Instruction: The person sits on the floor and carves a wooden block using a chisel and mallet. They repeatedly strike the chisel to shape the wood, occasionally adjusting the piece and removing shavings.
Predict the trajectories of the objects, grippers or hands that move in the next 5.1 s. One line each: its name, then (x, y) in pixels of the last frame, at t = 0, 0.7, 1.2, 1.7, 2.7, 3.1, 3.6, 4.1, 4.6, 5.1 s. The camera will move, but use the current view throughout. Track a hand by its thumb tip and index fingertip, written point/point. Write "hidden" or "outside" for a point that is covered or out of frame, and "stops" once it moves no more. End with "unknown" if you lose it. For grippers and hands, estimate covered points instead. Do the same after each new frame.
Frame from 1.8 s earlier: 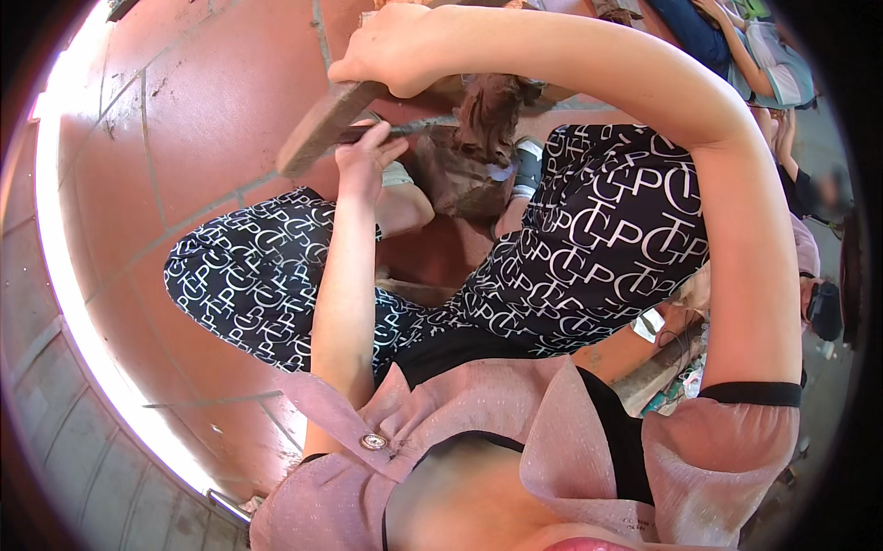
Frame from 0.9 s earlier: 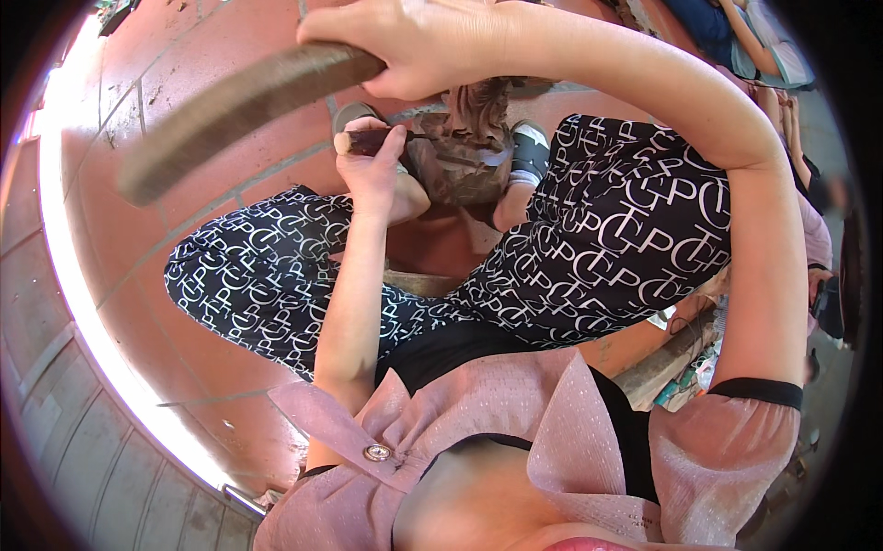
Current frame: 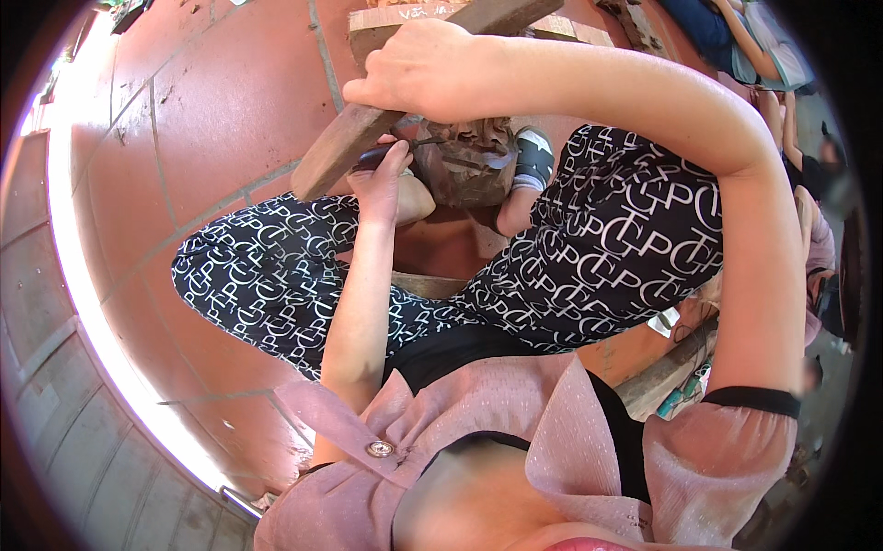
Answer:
long wooden mallet: (407, 85) (402, 80) (364, 90) (354, 40) (383, 60) (402, 76) (377, 52) (383, 22) (366, 20) (412, 8)
dark-handled chisel: (389, 154) (389, 158) (380, 146) (385, 127) (385, 132) (400, 132) (377, 122) (395, 98) (397, 102) (377, 133)
left hand: (402, 143)/(389, 138) (401, 149)/(388, 142) (391, 137)/(377, 133) (397, 119)/(386, 114) (397, 123)/(391, 120) (413, 125)/(406, 119) (378, 115)/(374, 113) (401, 90)/(388, 87) (405, 92)/(396, 88) (364, 121)/(371, 124)
right hand: (422, 98)/(376, 92) (411, 100)/(368, 99) (393, 86)/(344, 71) (377, 55)/(346, 29) (385, 87)/(357, 41) (424, 84)/(390, 59) (400, 57)/(350, 32) (410, 10)/(355, 13) (388, 31)/(373, 21) (438, 10)/outside

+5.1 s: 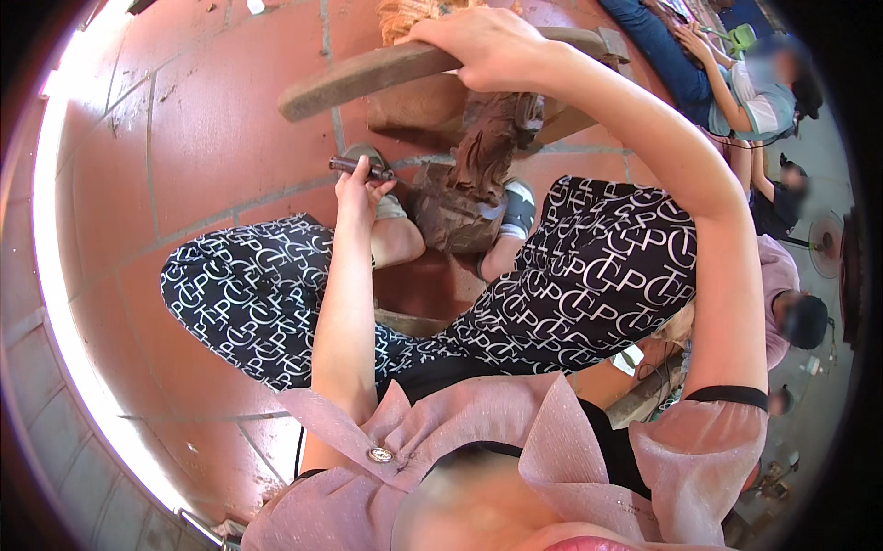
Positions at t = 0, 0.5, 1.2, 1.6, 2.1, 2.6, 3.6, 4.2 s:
long wooden mallet: (435, 58) (613, 94) (588, 89) (595, 99) (615, 54) (583, 256) hidden hidden
dark-handled chisel: (373, 171) (363, 171) (354, 180) (394, 131) (463, 60) (469, 55) (489, 48) (483, 57)
left hand: (362, 157)/(367, 161) (353, 155)/(357, 158) (348, 150)/(347, 150) (453, 57)/(451, 52) (492, 79)/(482, 65) (500, 73)/(484, 49) (509, 75)/(491, 50) (503, 77)/(494, 51)
right hand: (457, 63)/(418, 39) (607, 130)/(617, 96) (587, 114)/(598, 70) (598, 118)/(609, 82) (606, 63)/(624, 55) (579, 190)/(584, 194) (505, 256)/(507, 253) (491, 281)/(493, 279)

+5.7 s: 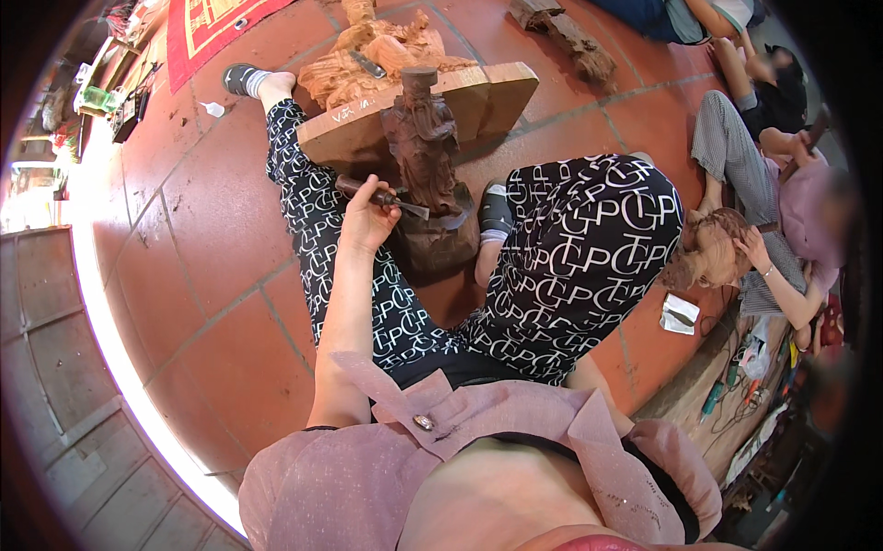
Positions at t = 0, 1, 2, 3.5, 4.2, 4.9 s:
long wooden mallet: hidden (700, 72) (592, 48) (511, 40) (497, 44) (526, 37)
dark-handled chisel: (384, 197) (314, 179) (371, 113) (377, 87) (361, 105) (385, 89)
left hand: (371, 177)/(381, 184) (328, 173)/(316, 157) (393, 115)/(376, 102) (409, 102)/(389, 87) (386, 110)/(368, 94) (412, 107)/(392, 91)
right hand: (529, 301)/(534, 300) (665, 90)/(686, 80) (493, 28)/outside (486, 41)/outside (513, 40)/(504, 1) (490, 40)/outside

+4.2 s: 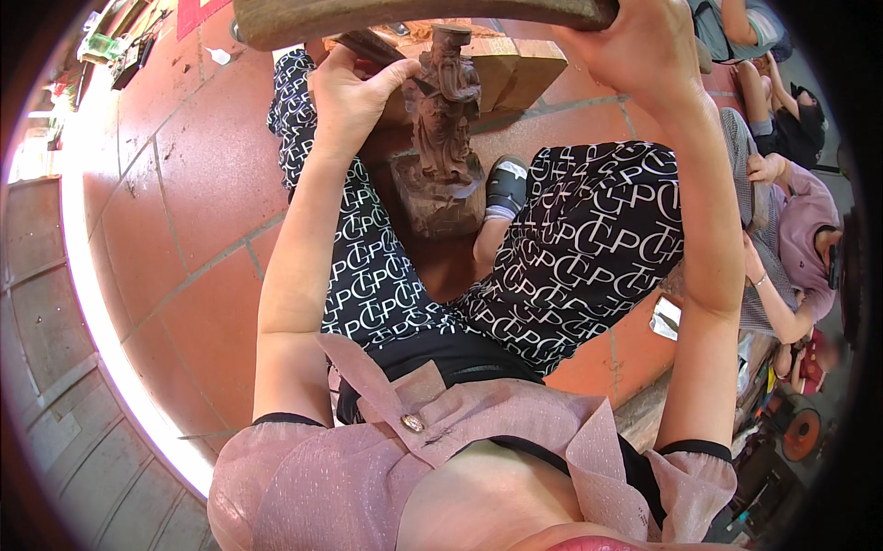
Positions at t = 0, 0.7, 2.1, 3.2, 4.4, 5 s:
long wooden mallet: (552, 8) (583, 9) (514, 12) outside (602, 151) (593, 149)
dark-handled chisel: (384, 55) (412, 42) (377, 65) (399, 51) (464, 129) (458, 138)
left hand: (410, 63)/(393, 46) (438, 65)/(419, 46) (401, 69)/(390, 59) (430, 66)/(413, 50) (522, 187)/(531, 171) (507, 176)/(509, 168)
right hand: (568, 9)/outside (544, 5)/outside (546, 29)/outside (521, 21)/outside (603, 115)/(604, 95) (598, 119)/(598, 95)

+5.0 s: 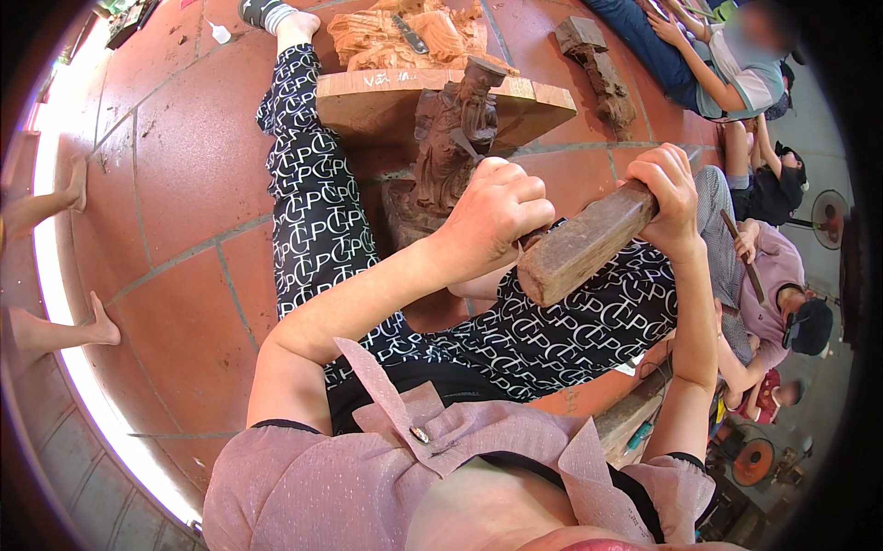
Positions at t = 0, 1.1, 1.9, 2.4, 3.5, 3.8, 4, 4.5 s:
long wooden mallet: (614, 220) (607, 222) (607, 234) (635, 223) (616, 224) (615, 224) (615, 224) (615, 244)
dark-handled chisel: (490, 186) (492, 186) (489, 208) (531, 226) (495, 192) stops
left hand: (531, 233)/(538, 228) (532, 228)/(529, 222) (523, 270)/(528, 256) (551, 246)/(567, 222) (535, 240)/(546, 232) (528, 240)/(546, 228) (530, 239)/(548, 228) (526, 237)/(538, 234)
right hand: (622, 192)/(633, 174) (620, 194)/(627, 175) (611, 199)/(621, 182) (633, 175)/(651, 165) (626, 182)/(638, 171) (623, 182)/(638, 173) (622, 183)/(637, 172) (614, 194)/(629, 183)

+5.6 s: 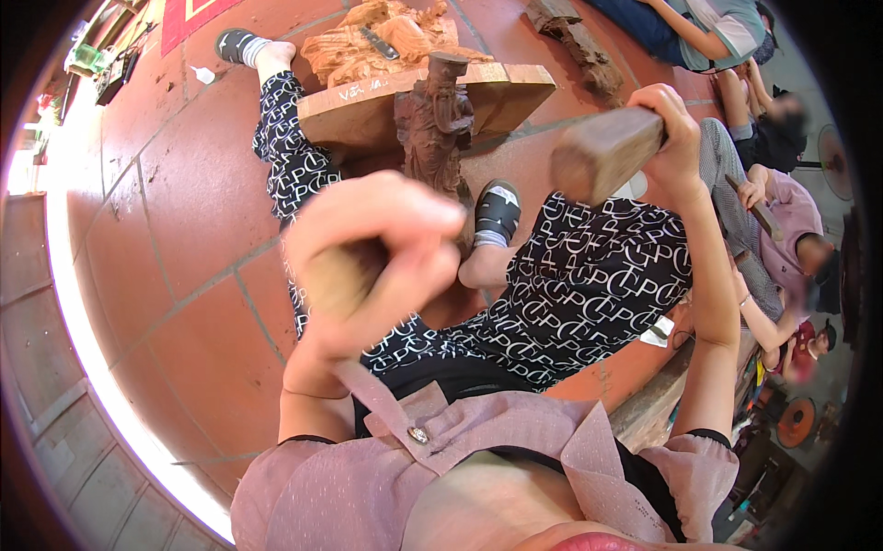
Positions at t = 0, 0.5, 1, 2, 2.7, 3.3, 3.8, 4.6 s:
long wooden mallet: (628, 141) (641, 124) (634, 132) (628, 132) (611, 159) (594, 207) (566, 196) (562, 212)
dark-handled chisel: (366, 262) (464, 330) (437, 338) (402, 346) (465, 191) (463, 188) (461, 186) (439, 217)
left hand: (464, 230)/(454, 237) (434, 548)/(342, 531) (408, 533)/(325, 542) (387, 535)/(323, 533) (503, 233)/(507, 226) (499, 230)/(501, 224) (481, 223)/(474, 209) (458, 213)/(454, 202)
right hand: (627, 127)/(634, 104) (636, 122)/(638, 97) (636, 127)/(636, 100) (631, 126)/(630, 100) (618, 141)/(623, 117) (593, 162)/(607, 148) (591, 181)/(591, 157) (591, 187)/(587, 165)

